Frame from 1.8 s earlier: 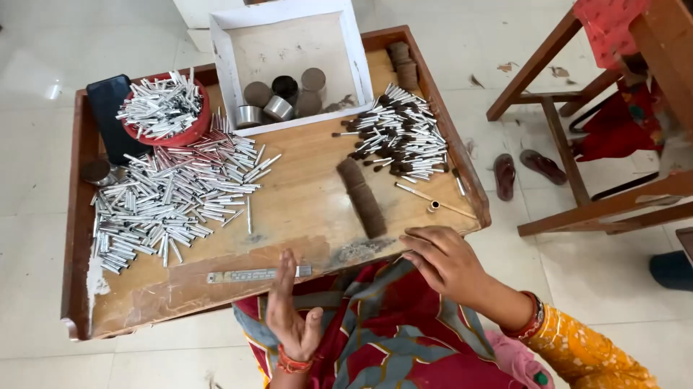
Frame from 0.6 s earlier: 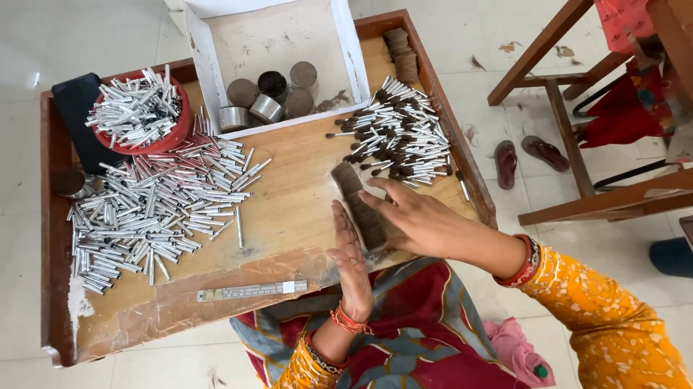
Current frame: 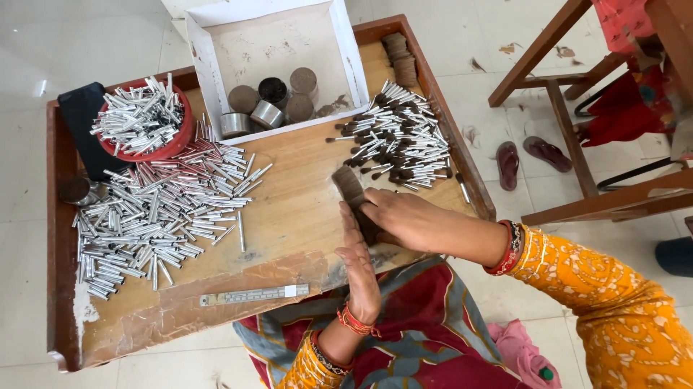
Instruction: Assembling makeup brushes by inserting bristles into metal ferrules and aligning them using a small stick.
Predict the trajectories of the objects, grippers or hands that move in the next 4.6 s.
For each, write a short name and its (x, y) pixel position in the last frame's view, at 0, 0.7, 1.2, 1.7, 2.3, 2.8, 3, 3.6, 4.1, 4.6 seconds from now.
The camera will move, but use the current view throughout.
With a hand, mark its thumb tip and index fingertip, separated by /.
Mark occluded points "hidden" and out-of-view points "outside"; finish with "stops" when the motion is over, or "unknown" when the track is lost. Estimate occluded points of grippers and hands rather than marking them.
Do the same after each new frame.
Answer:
long strip of brown bristles: (357, 204) (343, 214) (340, 216) (340, 225) (360, 207) (353, 209) (353, 209) (353, 209) (363, 211) (355, 228)
thick clump of brown bristles: hidden hidden hidden (384, 221) (430, 250) (394, 258) (377, 250) hidden hidden hidden
left hand: (337, 250)/(343, 207) (369, 247)/(355, 215) (366, 245)/(358, 222) (368, 245)/(360, 228) (373, 237)/(364, 197) (365, 237)/(337, 204) (344, 244)/(335, 215) (350, 267)/(338, 217) (346, 244)/(337, 199) (329, 266)/(318, 218)
right hand: (382, 236)/(373, 214) (379, 243)/(366, 220) (380, 241)/(368, 218) (384, 243)/(380, 214) (433, 267)/(429, 243) (403, 273)/(395, 251) (390, 267)/(382, 243) (409, 236)/(387, 192) (411, 230)/(386, 184) (405, 255)/(371, 202)

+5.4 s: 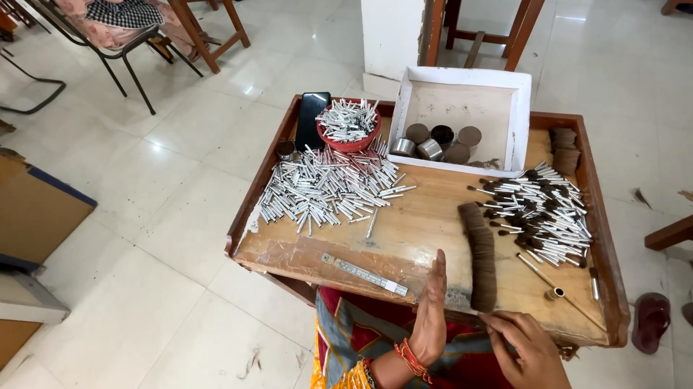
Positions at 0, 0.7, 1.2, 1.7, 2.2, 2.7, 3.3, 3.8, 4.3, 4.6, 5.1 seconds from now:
left hand: (432, 287)/(438, 253) (449, 300)/(449, 264) (450, 302)/(451, 267) (452, 302)/(452, 267) (453, 303)/(451, 268) (436, 297)/(452, 263) (469, 274)/(452, 241) (491, 295)/(498, 233) (492, 299)/(499, 228) (490, 300)/(498, 231) (490, 299)/(503, 233)
right hand: (492, 333)/(486, 314) (491, 324)/(491, 314) (487, 321)/(491, 314) (490, 320)/(493, 313) (491, 321)/(494, 314) (509, 310)/(515, 290) (499, 324)/(499, 294) (522, 327)/(497, 303) (500, 319)/(498, 309) (502, 320)/(497, 308) (501, 324)/(499, 315)

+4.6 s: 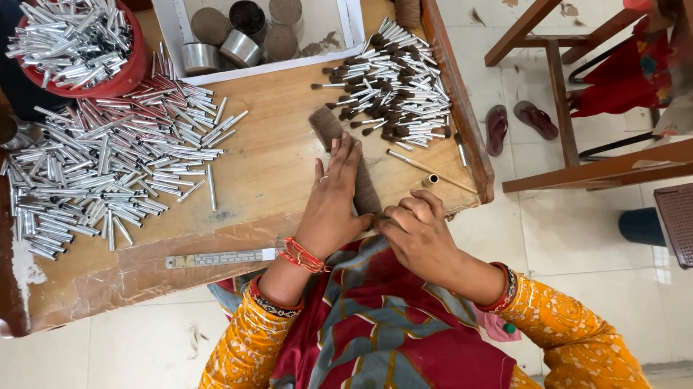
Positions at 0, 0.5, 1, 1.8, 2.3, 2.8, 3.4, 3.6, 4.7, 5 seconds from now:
small tuft of bristles: hidden hidden hidden (375, 258) (393, 259) (447, 237) (451, 238) (452, 230) (358, 258) (351, 263)
small brass cup mould: (431, 179) (431, 179) (431, 179) (431, 179) (431, 179) (431, 179) (431, 193) (420, 214) (340, 269) (344, 267)
left hand: (372, 218)/(355, 142) (372, 217)/(360, 144) (370, 219)/(356, 147) (373, 264)/(373, 259) (386, 263)/(389, 264) (414, 228)/(407, 213) (434, 203)/(429, 198) (427, 233)/(421, 213) (337, 278)/(329, 268) (337, 275)/(331, 265)
right hand: (388, 233)/(380, 225) (388, 237)/(384, 230) (392, 241)/(378, 223) (393, 272)/(386, 257) (400, 273)/(396, 259) (452, 248)/(448, 239) (456, 243)/(457, 237) (455, 236)/(456, 232) (367, 258)/(359, 254) (361, 263)/(354, 257)

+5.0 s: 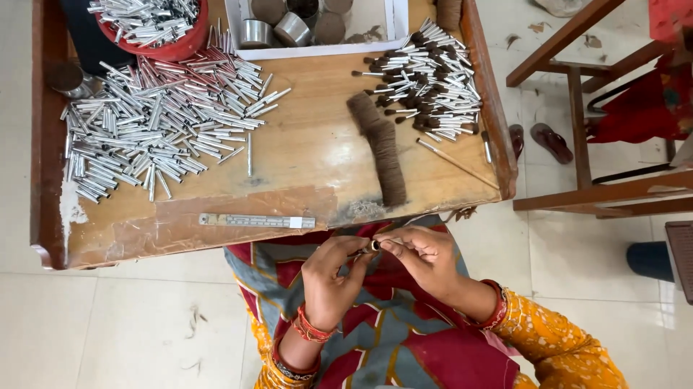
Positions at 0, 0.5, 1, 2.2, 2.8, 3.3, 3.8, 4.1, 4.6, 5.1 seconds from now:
small brass cup mould: (372, 246) (373, 247) (371, 248) (392, 194) (397, 193) (395, 192) (403, 190) (396, 194) (393, 202) (391, 209)
silver metal ferrule: (249, 153) (249, 153) (249, 153) (278, 143) (267, 154) (254, 154) (244, 159) stops
left hand: (367, 252)/(363, 240) (367, 253)/(363, 240) (368, 257)/(359, 234) (278, 161)/(264, 158) (256, 168)/(252, 168) (243, 168)/(246, 166) (348, 230)/(334, 217) (371, 244)/(355, 233) (369, 246)/(356, 236) (381, 242)/(363, 226)
right hand: (389, 244)/(383, 238) (384, 255)/(380, 228) (383, 262)/(373, 235) (389, 198)/(392, 188) (391, 197)/(395, 191) (392, 195)/(396, 187) (396, 196)/(401, 189) (396, 197)/(399, 190) (393, 208)/(393, 195) (389, 217)/(386, 201)

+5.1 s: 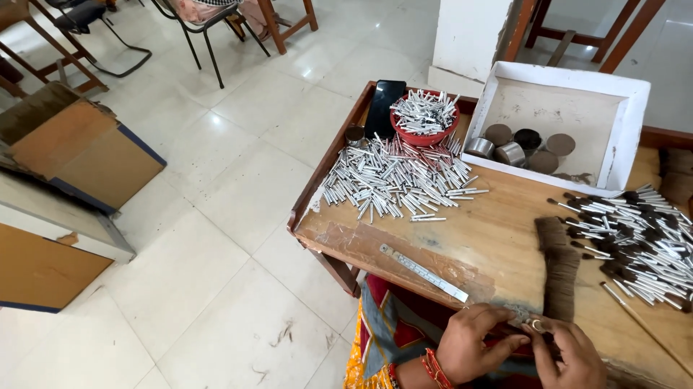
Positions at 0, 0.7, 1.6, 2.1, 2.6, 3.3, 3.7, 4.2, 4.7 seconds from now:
small tuft of bristles: hidden hidden hidden hidden (529, 321) (523, 356) (518, 357) (514, 375) (528, 365)
left hand: (522, 343)/(508, 319) (539, 339)/(523, 320) (526, 327)/(515, 310) (512, 325)/(520, 310) (524, 331)/(524, 313) (516, 361)/(524, 367) (500, 353)/(504, 356) (503, 369)/(506, 369) (452, 305)/(453, 298)
right hand: (530, 332)/(532, 316) (544, 335)/(543, 317) (530, 339)/(534, 322) (530, 331)/(534, 311) (538, 325)/(538, 324) (541, 368)/(536, 354) (534, 383)/(533, 374) (520, 388)/(520, 363) (537, 377)/(532, 360)

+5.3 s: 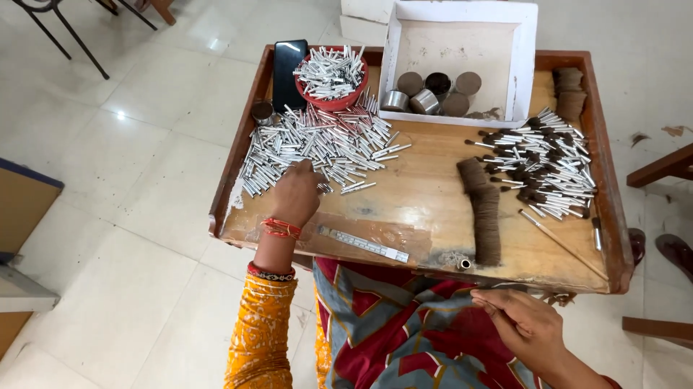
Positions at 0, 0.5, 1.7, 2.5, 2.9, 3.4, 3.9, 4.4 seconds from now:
left hand: (318, 187)/(325, 181) (332, 180)/(331, 174) (454, 292)/(458, 292) (448, 288)/(448, 286) (449, 292)/(449, 288) (451, 296)/(448, 285) (448, 293)/(448, 288) (451, 293)/(451, 290)
right hand: (485, 305)/(479, 288) (490, 304)/(484, 290) (487, 309)/(483, 295) (479, 306)/(473, 285) (474, 310)/(468, 286) (476, 310)/(472, 288) (472, 314)/(478, 284) (470, 317)/(486, 282)

